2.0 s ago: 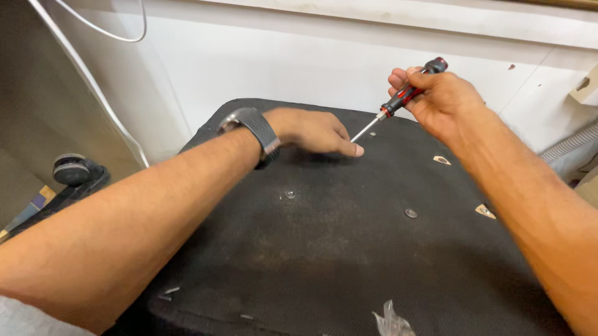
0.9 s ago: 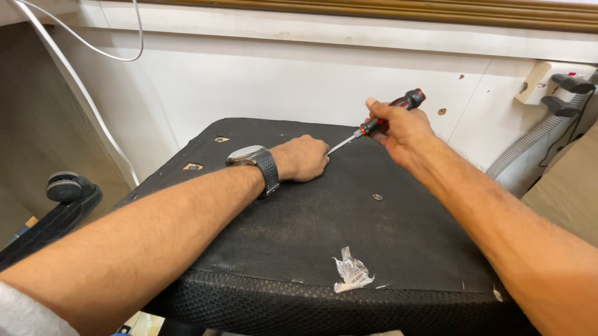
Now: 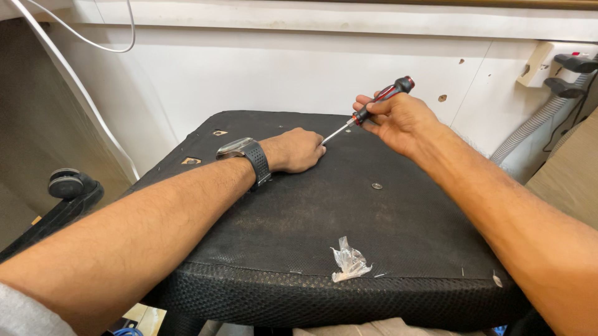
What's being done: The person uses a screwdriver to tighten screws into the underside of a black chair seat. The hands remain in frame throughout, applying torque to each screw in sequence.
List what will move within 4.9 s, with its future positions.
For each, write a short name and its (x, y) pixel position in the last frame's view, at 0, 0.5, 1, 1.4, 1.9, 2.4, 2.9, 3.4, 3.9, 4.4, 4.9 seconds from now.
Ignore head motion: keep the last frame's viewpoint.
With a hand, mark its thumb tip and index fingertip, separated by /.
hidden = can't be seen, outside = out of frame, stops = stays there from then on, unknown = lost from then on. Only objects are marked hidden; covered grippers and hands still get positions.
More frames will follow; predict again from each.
right hand: (368, 103)/(371, 94) (368, 101)/(373, 100) (361, 103)/(369, 97) (358, 109)/(365, 91) (360, 104)/(370, 100) (354, 104)/(362, 88) (363, 100)/(375, 99) (359, 100)/(367, 89) (362, 104)/(367, 104) (358, 105)/(361, 103) (359, 110)/(359, 104)

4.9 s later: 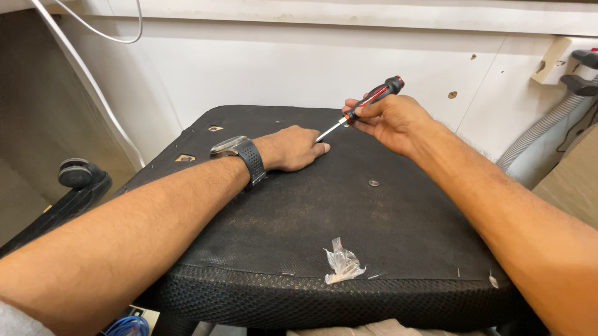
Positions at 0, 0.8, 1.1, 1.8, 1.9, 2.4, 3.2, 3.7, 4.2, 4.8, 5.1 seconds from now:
left hand: (327, 145)/(312, 151) (325, 145)/(310, 152) (324, 144)/(310, 151) (323, 145)/(309, 150) (322, 145)/(308, 151) (322, 145)/(308, 152) (322, 145)/(308, 151) (322, 146)/(308, 151) (320, 144)/(308, 152) (311, 142)/(306, 148) (310, 142)/(305, 147)

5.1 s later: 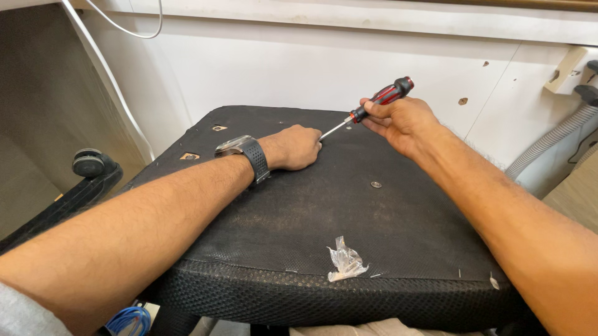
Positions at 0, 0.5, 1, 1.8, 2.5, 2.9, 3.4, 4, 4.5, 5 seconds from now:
red and black screwdriver: (362, 112) (368, 110) (369, 110) (362, 109) (360, 110) (363, 110) (359, 109) (361, 110) (368, 106) (460, 96)
left hand: (317, 145)/(312, 149) (325, 144)/(318, 129) (324, 108)/(327, 109) (325, 144)/(313, 151) (322, 145)/(311, 154) (324, 143)/(314, 150) (321, 144)/(311, 152) (323, 144)/(312, 152) (323, 144)/(315, 149) (322, 144)/(315, 140)
right hand: (368, 102)/(372, 99) (373, 100)/(380, 99) (371, 98)/(379, 97) (365, 98)/(377, 92) (364, 103)/(378, 97) (365, 97)/(370, 96) (366, 101)/(368, 93) (367, 102)/(367, 96) (372, 98)/(377, 95) (463, 78)/(483, 71)

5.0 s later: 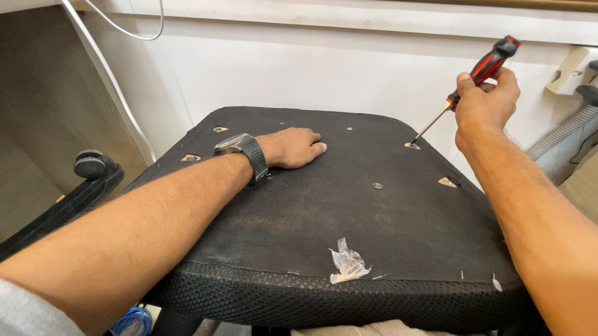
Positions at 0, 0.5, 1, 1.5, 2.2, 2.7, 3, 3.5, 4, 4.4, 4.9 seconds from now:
red and black screwdriver: (459, 96) (455, 97) (429, 94) (372, 114) (367, 113) (367, 119) (363, 114) (362, 115) (361, 118) (358, 117) (354, 114)
left hand: (322, 145)/(315, 140) (322, 144)/(315, 140) (321, 145)/(315, 140) (285, 101)/(289, 114) (322, 146)/(316, 145) (319, 145)/(316, 142) (320, 146)/(316, 146) (319, 146)/(314, 148) (319, 146)/(316, 146) (319, 147)/(315, 146) (320, 146)/(311, 149)
right hand: (462, 79)/(482, 71) (459, 82)/(478, 73) (445, 83)/(448, 79) (376, 94)/(379, 97) (375, 99)/(379, 99) (374, 102)/(379, 99) (370, 98)/(377, 102) (367, 98)/(376, 103) (372, 100)/(378, 103) (368, 108)/(370, 103) (363, 107)/(368, 94)

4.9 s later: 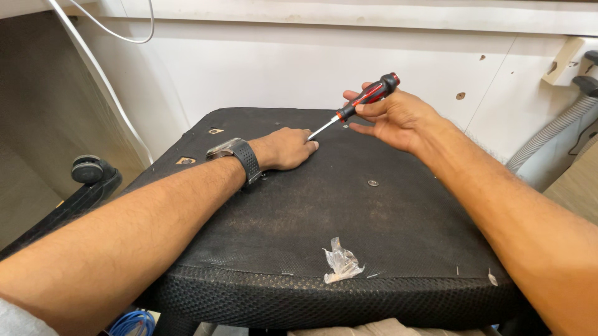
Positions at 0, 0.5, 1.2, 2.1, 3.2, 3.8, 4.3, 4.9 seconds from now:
right hand: (358, 102)/(362, 89) (359, 98)/(361, 85) (358, 96)/(363, 93) (360, 97)/(361, 94) (357, 96)/(362, 89) (355, 98)/(361, 93) (358, 100)/(360, 97) (355, 104)/(359, 102)

